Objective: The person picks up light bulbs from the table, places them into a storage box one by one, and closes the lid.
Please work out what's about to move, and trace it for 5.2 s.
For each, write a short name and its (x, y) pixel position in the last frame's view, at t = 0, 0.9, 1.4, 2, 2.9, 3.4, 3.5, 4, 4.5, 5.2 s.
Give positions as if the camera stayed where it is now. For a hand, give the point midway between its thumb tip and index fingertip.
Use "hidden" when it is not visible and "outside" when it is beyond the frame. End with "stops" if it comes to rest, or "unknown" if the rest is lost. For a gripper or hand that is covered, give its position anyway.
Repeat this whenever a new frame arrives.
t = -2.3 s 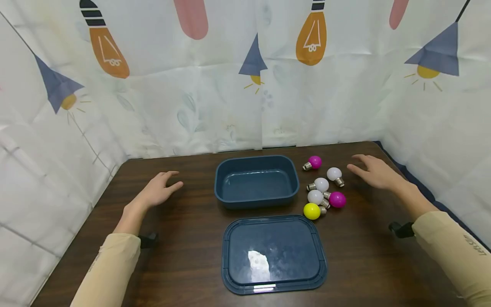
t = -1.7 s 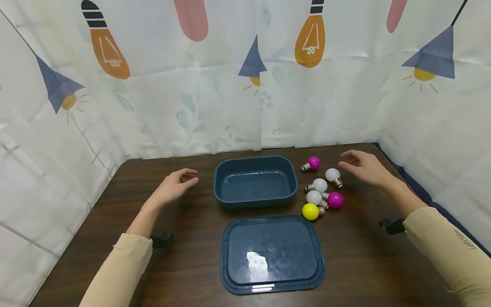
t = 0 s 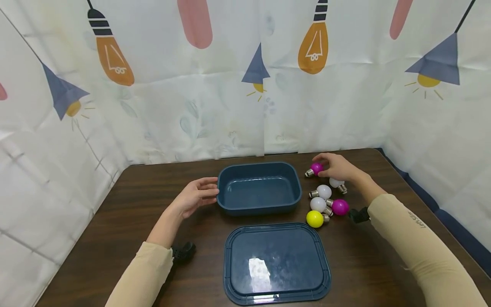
magenta light bulb: (315, 170) (315, 168) (318, 163) (317, 162) (305, 159) (299, 157) (297, 158) (289, 159) (277, 161) (263, 168)
right hand: (310, 168) (310, 168) (313, 164) (312, 162) (300, 159) (294, 157) (292, 157) (282, 160) (269, 162) (255, 169)

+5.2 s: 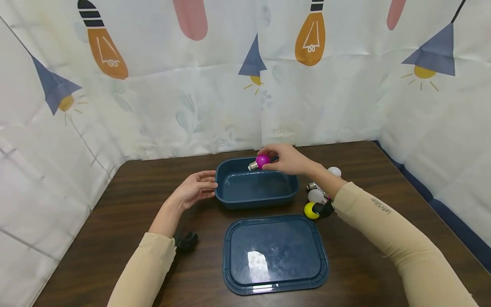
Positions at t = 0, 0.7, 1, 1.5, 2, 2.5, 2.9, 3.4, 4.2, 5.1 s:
magenta light bulb: (261, 162) (251, 168) (248, 168) (247, 169) (246, 172) (242, 175) (240, 176) (238, 178) stops
right hand: (253, 163) (242, 169) (241, 168) (239, 169) (238, 172) (233, 175) (231, 176) (229, 178) (230, 176) (258, 168)

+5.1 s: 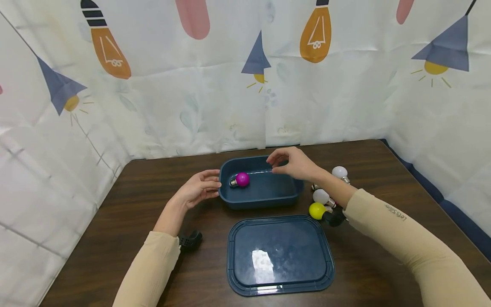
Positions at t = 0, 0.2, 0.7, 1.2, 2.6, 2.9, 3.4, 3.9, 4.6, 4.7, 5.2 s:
right hand: (263, 168) (269, 167) (281, 166) (294, 165) (332, 162) (338, 162) (343, 166) (337, 172) (335, 173) (337, 173) (338, 169)

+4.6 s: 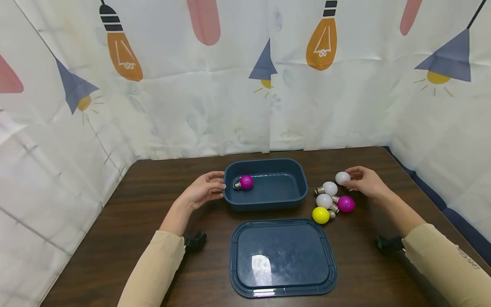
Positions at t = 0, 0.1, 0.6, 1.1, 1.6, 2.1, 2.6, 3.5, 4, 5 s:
white light bulb: (344, 180) (344, 180) (347, 177) (346, 172) (332, 162) (315, 160) (300, 161) (291, 163) (285, 166) (273, 172)
right hand: (339, 178) (340, 177) (342, 174) (341, 169) (329, 161) (310, 158) (296, 158) (285, 161) (278, 164) (264, 170)

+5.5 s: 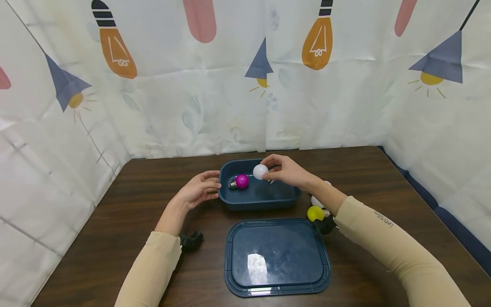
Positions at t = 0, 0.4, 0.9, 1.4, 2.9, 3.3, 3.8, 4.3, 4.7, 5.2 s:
white light bulb: (262, 174) (255, 177) (249, 182) (245, 185) (240, 187) stops
right hand: (254, 172) (247, 177) (240, 180) (235, 184) (230, 186) (231, 187) (234, 186) (243, 186) (251, 182) (261, 176)

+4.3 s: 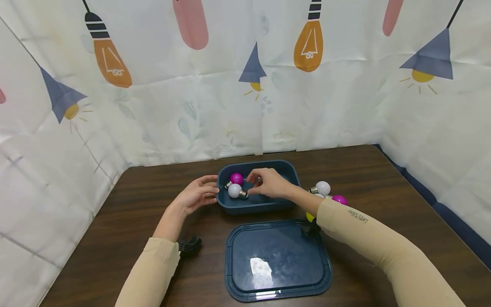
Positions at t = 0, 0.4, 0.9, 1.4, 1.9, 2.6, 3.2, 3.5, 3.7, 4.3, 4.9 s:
right hand: (240, 189) (248, 185) (257, 178) (267, 174) (280, 171) (301, 171) (313, 172) (318, 173) (320, 175) (319, 183) (315, 187)

